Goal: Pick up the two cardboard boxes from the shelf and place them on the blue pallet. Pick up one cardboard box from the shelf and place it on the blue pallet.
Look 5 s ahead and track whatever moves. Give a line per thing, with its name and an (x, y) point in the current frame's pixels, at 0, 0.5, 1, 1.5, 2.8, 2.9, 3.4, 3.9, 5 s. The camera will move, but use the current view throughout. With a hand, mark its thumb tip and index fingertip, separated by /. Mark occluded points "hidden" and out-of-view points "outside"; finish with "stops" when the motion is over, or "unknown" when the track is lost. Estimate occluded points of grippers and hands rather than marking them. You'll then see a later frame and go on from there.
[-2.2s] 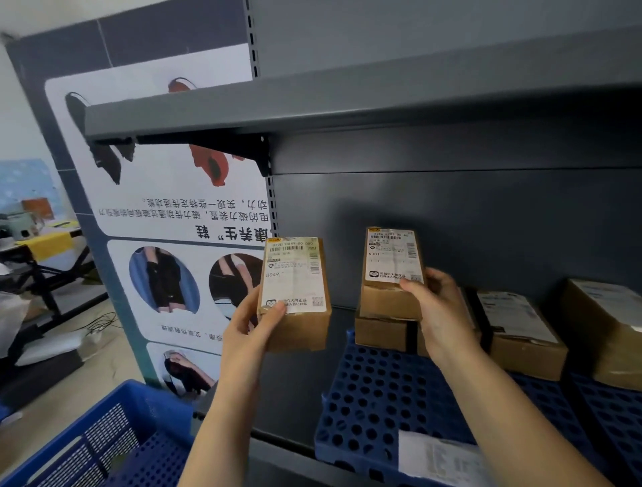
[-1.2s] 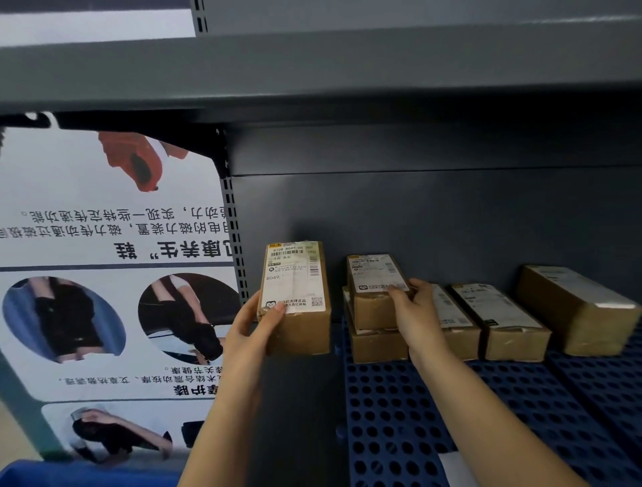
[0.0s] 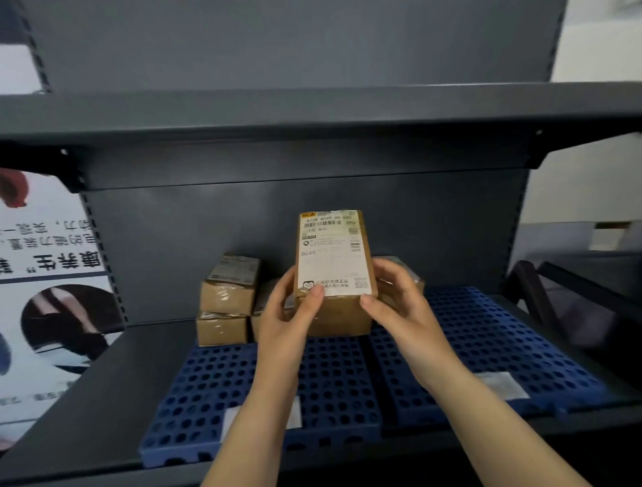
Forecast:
tall cardboard box with white label: (334, 269) (534, 263) (491, 265) (495, 274) (471, 265) (471, 265) (471, 265) hidden hidden
left hand: (324, 288)/(309, 261) (475, 295)/(447, 264) (469, 314)/(444, 275) (448, 306)/(435, 286) (494, 268)/(493, 235) (503, 273)/(502, 241) outside unknown
right hand: (353, 296)/(362, 260) (509, 284)/(500, 267) (496, 286)/(490, 275) (475, 277)/(469, 273) (517, 270)/(518, 245) (540, 279)/(541, 251) outside unknown

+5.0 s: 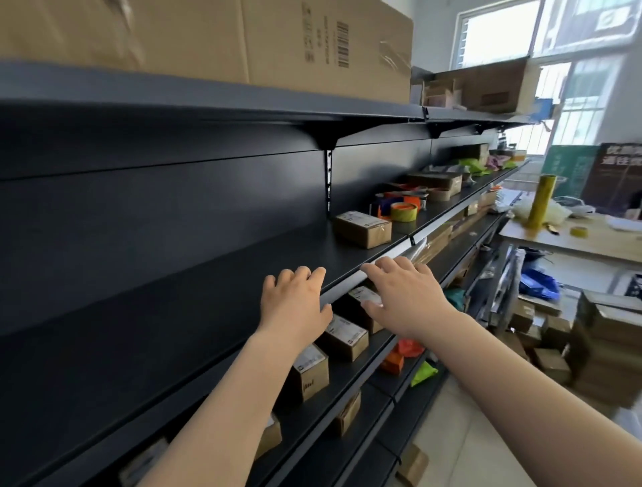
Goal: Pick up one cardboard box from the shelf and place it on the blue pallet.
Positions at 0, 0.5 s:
left hand: (332, 294)/(323, 256) (370, 258)/(359, 233)
right hand: (357, 296)/(357, 255) (388, 258)/(387, 235)

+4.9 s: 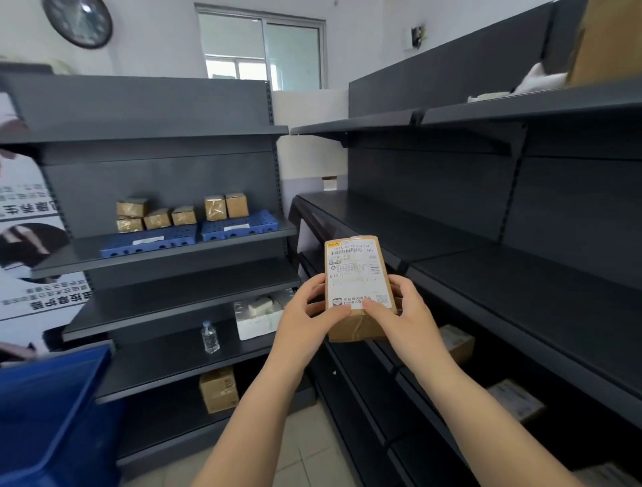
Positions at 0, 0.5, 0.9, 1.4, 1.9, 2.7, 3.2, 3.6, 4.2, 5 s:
flat cardboard box with white label: (357, 286) (255, 278) (222, 255) (227, 228) (214, 212) (172, 198) (164, 199) (159, 204) stops
left hand: (350, 302)/(337, 269) (241, 286)/(226, 261) (215, 255)/(200, 240) (224, 226)/(213, 215) (209, 209)/(199, 200) (169, 195)/(162, 193) (160, 197)/(154, 192) (152, 202)/(148, 199) (164, 196)/(164, 189) (261, 210)/(267, 197)
right hand: (362, 296)/(378, 271) (252, 283)/(270, 260) (222, 254)/(233, 240) (229, 225)/(235, 215) (213, 208)/(220, 200) (172, 195)/(177, 186) (160, 192)/(163, 188) (153, 199)/(156, 193) (170, 193)/(173, 189) (263, 217)/(273, 210)

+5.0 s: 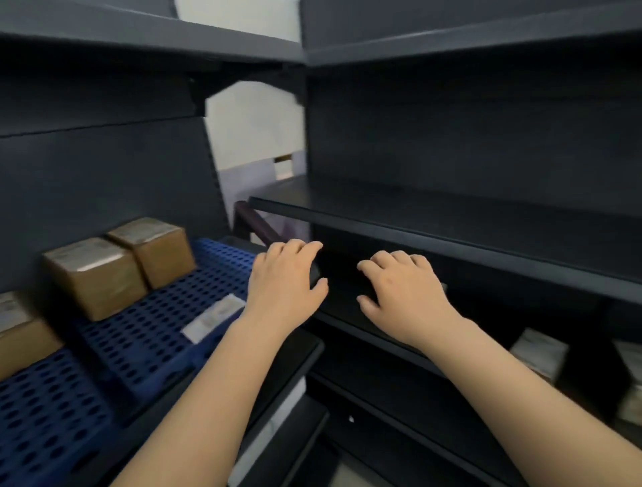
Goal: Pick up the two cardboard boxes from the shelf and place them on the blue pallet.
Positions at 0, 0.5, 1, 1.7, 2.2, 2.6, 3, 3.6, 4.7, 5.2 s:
tall cardboard box with white label: (425, 305) (425, 305) (425, 305) (433, 303) (475, 326) (466, 331) (415, 322) (291, 285) outside outside
flat cardboard box with white label: hidden (547, 348) (547, 348) (534, 356) (515, 349) (506, 351) (464, 327) (374, 266) outside outside
left hand: (329, 269)/(322, 230) (450, 346)/(442, 309) (433, 315)/(420, 297) (434, 304)/(419, 300) (472, 328)/(462, 326) (467, 341)/(453, 334) (423, 343)/(403, 331) (327, 323)/(265, 301) outside outside
right hand: (352, 289)/(353, 261) (498, 367)/(498, 333) (520, 360)/(527, 346) (523, 359)/(553, 368) (509, 356)/(532, 362) (504, 361)/(520, 359) (468, 345)/(472, 327) (384, 293)/(383, 256) (17, 291)/(24, 281) outside

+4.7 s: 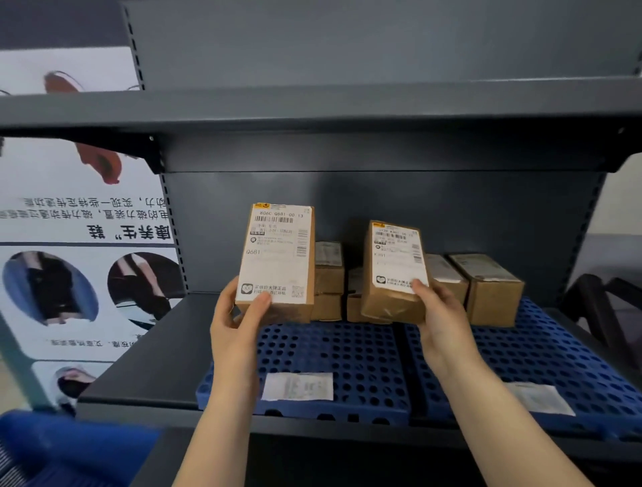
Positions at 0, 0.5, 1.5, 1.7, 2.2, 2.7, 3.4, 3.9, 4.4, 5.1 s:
tall cardboard box with white label: (278, 261) (256, 236) (314, 235) (372, 241) (557, 255) (594, 309) (533, 293) (529, 289) stops
flat cardboard box with white label: (395, 271) (369, 257) (366, 268) stops
left hand: (265, 292)/(253, 271) (246, 263)/(234, 246) (305, 263)/(290, 244) (370, 272)/(349, 246) (569, 284)/(532, 256) (616, 316)/(580, 298) (544, 305)/(531, 281) (560, 293)/(546, 268) (628, 345)/(624, 312) outside
right hand: (410, 282)/(412, 276) (377, 252)/(385, 250) (376, 251)/(385, 233) (399, 260)/(398, 243) (598, 281)/(608, 257) (635, 317)/(626, 302) (556, 282)/(550, 286) (573, 281)/(582, 262) outside unknown

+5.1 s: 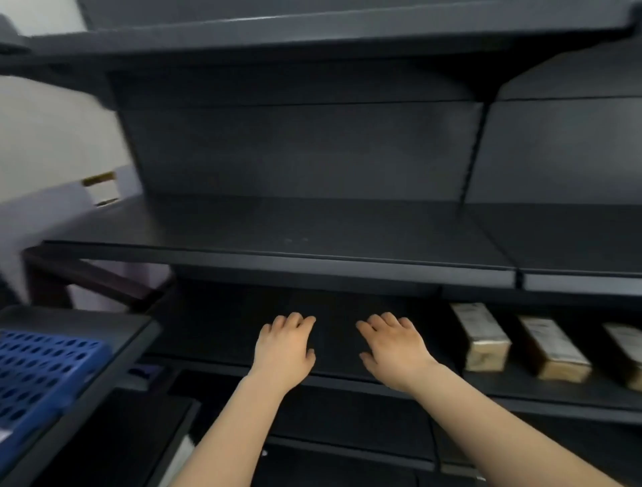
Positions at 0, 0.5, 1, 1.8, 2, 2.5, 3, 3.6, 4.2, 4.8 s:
tall labeled cardboard box with black marking: (480, 336) (480, 336) (480, 336) (512, 344) (512, 342) (511, 354) (469, 389) (294, 429) hidden hidden
flat cardboard box with white label: (554, 348) (554, 348) (554, 348) (553, 352) (553, 348) (548, 357) (498, 366) (342, 362) (4, 470) outside
left hand: (314, 343)/(314, 307) (486, 369)/(474, 338) (499, 343)/(478, 319) (531, 342)/(494, 330) (533, 345)/(494, 333) (536, 369)/(503, 354) (504, 405)/(466, 396) (343, 456)/(279, 457) unknown
right hand: (359, 348)/(356, 315) (560, 384)/(555, 358) (587, 366)/(588, 350) (556, 356)/(560, 353) (557, 357)/(556, 352) (560, 369)/(555, 358) (521, 378)/(504, 357) (379, 375)/(356, 341) (81, 484)/(66, 417) outside

